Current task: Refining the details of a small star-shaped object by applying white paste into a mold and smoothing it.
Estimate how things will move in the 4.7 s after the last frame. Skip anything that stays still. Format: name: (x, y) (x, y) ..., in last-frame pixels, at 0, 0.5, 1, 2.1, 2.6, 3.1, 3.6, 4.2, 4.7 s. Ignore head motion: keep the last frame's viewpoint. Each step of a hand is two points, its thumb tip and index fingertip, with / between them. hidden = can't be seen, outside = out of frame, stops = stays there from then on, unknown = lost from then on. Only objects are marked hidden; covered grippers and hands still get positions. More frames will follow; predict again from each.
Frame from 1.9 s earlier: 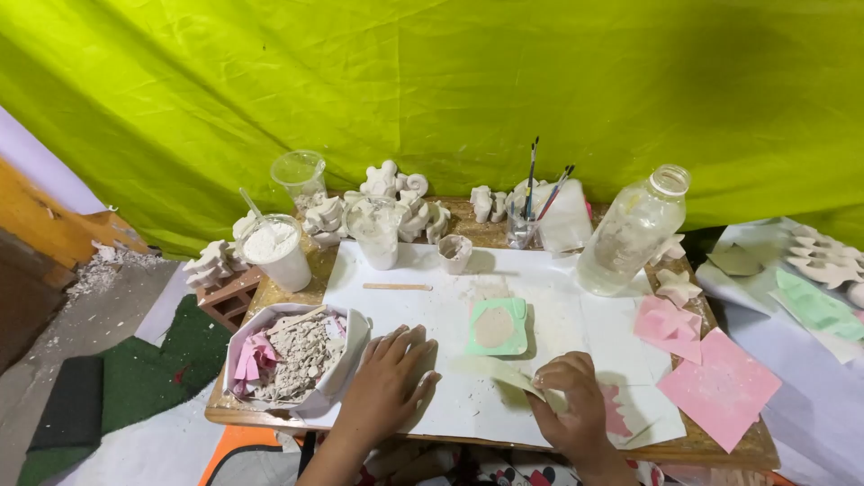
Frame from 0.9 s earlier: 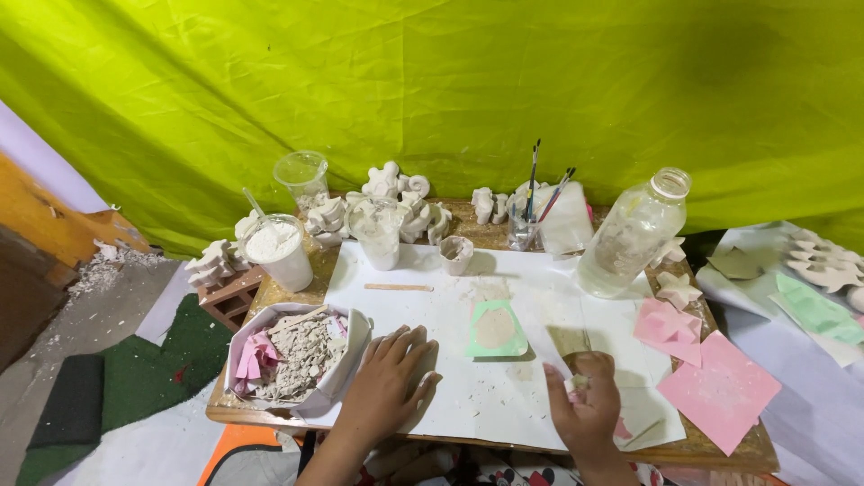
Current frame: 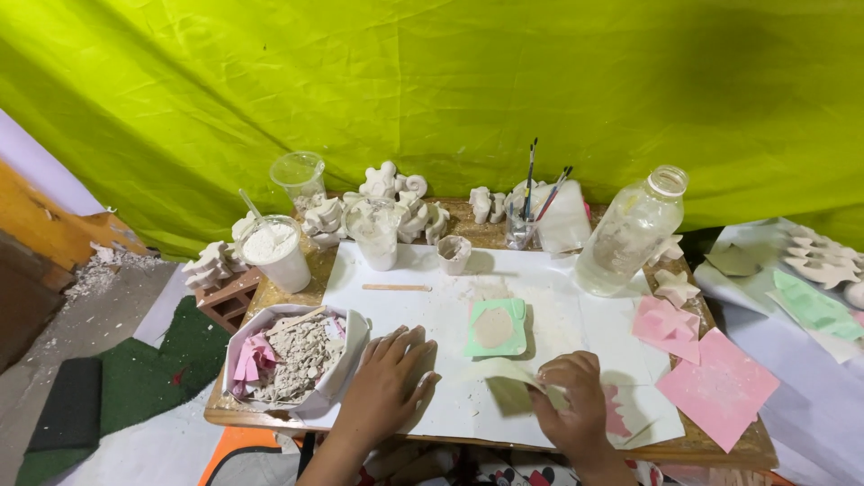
small white paper card: (499, 373) (535, 335) (523, 346) (507, 366) (520, 365) (542, 345) (497, 376) (547, 339) (546, 335)
right hand: (528, 387)/(542, 379) (551, 367)/(571, 360) (542, 373)/(558, 374) (526, 389)/(541, 390) (538, 379)/(553, 374) (551, 372)/(572, 366) (528, 396)/(536, 390) (554, 367)/(576, 362) (562, 366)/(583, 357)

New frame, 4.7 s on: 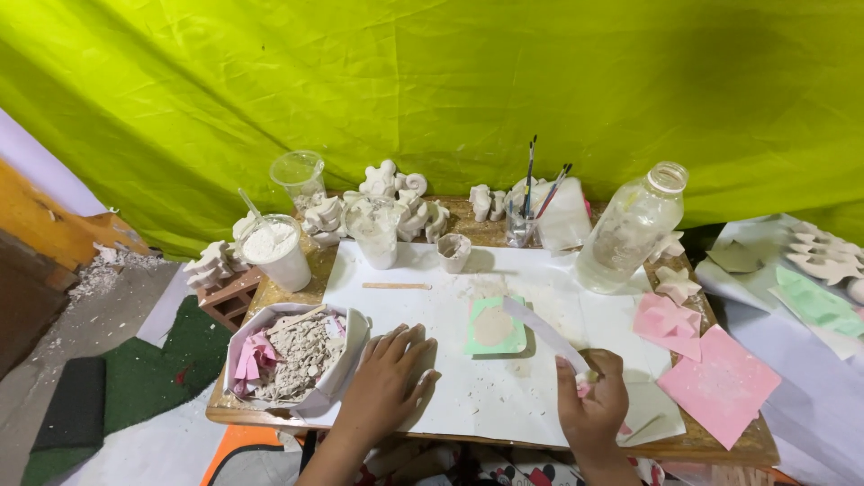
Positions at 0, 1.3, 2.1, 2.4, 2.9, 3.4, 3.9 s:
green plastic mold filled with paste: (495, 325) (508, 324) (496, 335) (493, 340) (496, 344) (496, 339) (480, 308)
small white paper card: (544, 332) (563, 322) (549, 318) (540, 321) (555, 327) (523, 322) (498, 340)
left hand: (435, 375)/(428, 342) (489, 371)/(484, 363) (466, 335)/(469, 310) (460, 333)/(447, 299) (465, 346)/(467, 304) (466, 343)/(466, 305) (464, 332)/(470, 311)
right hand: (561, 363)/(581, 353) (573, 360)/(597, 342) (561, 356)/(580, 340) (554, 358)/(573, 344) (570, 362)/(584, 351) (546, 357)/(553, 355) (499, 391)/(495, 355)

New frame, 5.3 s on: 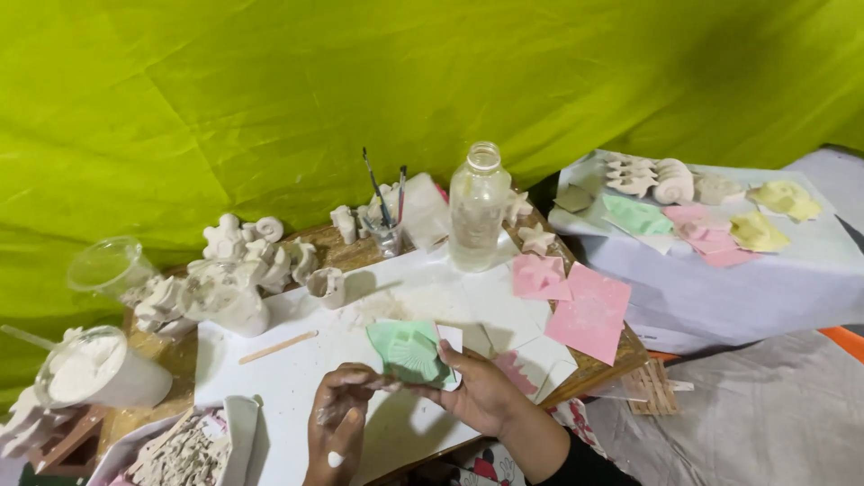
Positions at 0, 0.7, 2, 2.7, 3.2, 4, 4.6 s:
green plastic mold filled with paste: (410, 352) (803, 269) hidden hidden hidden hidden hidden
small paste-coated mixing cup: (327, 286) (327, 286) (330, 288) (327, 299) (335, 310) (338, 310) (331, 303)
small paste-coated stirring spoon: hidden hidden hidden (312, 296) (329, 295) (319, 295) (349, 276)
left hand: (363, 411)/(369, 377) (318, 363)/(334, 345) (354, 303)/(308, 277) (351, 310)/(328, 286) (355, 322)/(335, 285) (355, 323)/(340, 292) (361, 316)/(337, 283)
right hand: (444, 350)/(420, 351) (836, 275)/(831, 266) (615, 318)/(628, 294) (325, 312)/(317, 295) (330, 300)/(335, 284) (328, 291)/(325, 292) (378, 243)/(396, 214)

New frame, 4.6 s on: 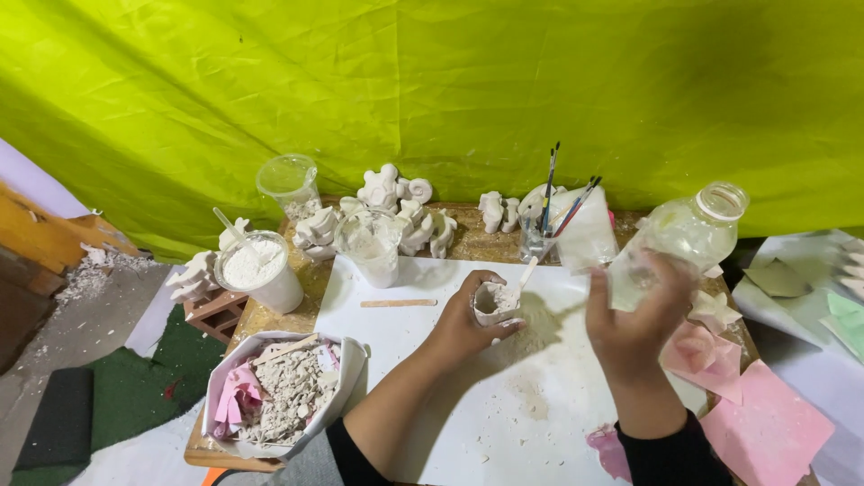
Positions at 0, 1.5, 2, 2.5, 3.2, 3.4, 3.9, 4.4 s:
small paste-coated stirring spoon: (520, 282) (516, 260) (516, 263) (514, 264) (500, 266) (499, 267) (501, 273) (506, 282)
clear plastic water bottle: (675, 247) (588, 267) (596, 274) (608, 271) (606, 271) (605, 271) (617, 259) (674, 246)
right hand: (594, 266)/(636, 242) (539, 278)/(591, 246) (543, 267)/(550, 262) (557, 267)/(537, 271) (562, 268)/(536, 275) (562, 267)/(536, 274) (570, 255)/(627, 238) (648, 238)/(745, 210)

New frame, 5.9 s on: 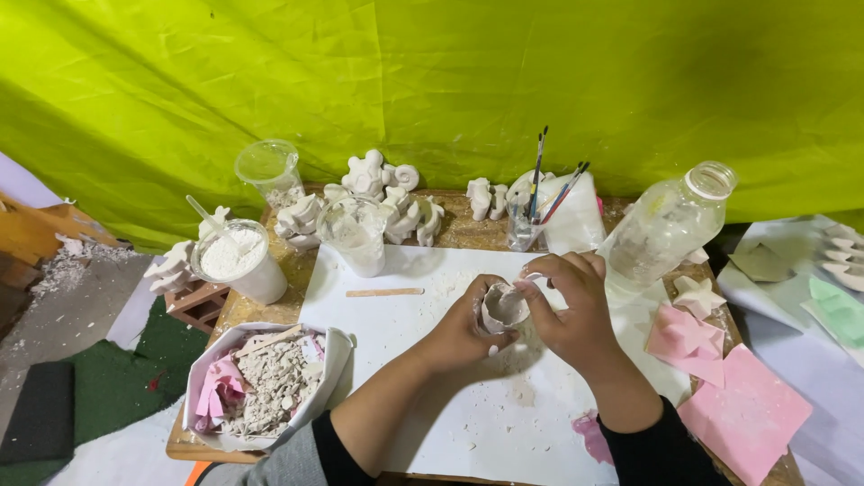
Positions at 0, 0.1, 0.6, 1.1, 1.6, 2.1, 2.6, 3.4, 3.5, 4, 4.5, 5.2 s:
small paste-coated stirring spoon: (527, 281) (528, 283) (524, 283) (508, 288) (510, 288) (499, 297) (493, 292) (496, 296) (496, 301) (500, 285) (506, 299) (489, 301)
left hand: (516, 333)/(508, 293) (515, 332)/(507, 292) (516, 338)/(505, 294) (513, 338)/(503, 294) (504, 333)/(492, 287) (505, 337)/(496, 291) (501, 335)/(490, 295) stops
right hand: (517, 281)/(519, 275) (523, 283)/(525, 279) (521, 282)/(521, 277) (515, 281)/(515, 282) (516, 279)/(517, 281) (494, 297)/(495, 299) (500, 285)/(502, 288) (493, 295)/(495, 297) (492, 304)/(494, 304) (501, 280)/(505, 282) (499, 301)/(506, 299) (483, 301)/(493, 303)

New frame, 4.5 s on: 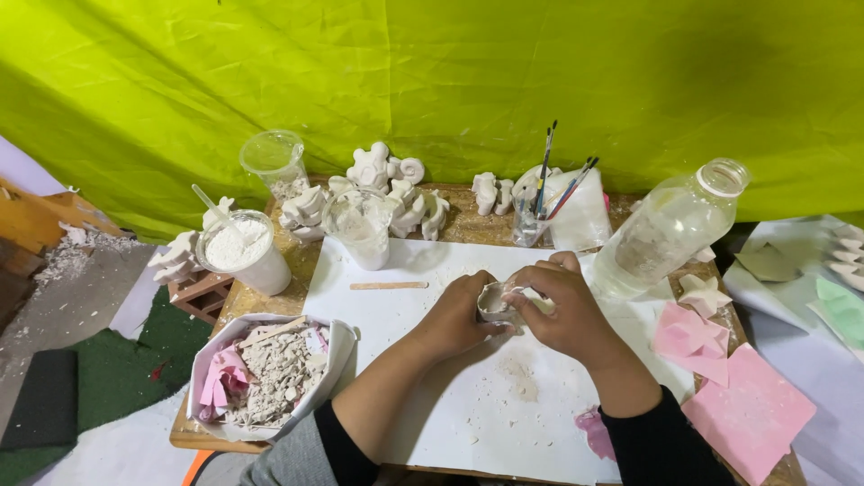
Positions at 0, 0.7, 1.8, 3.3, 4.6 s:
small paste-coated stirring spoon: (512, 294) (495, 296) (494, 290) (504, 291) (508, 280)
right hand: (504, 297)/(511, 295) (488, 296)/(498, 299) (491, 290)/(494, 290) (500, 296)/(508, 297) (512, 277)/(517, 279)

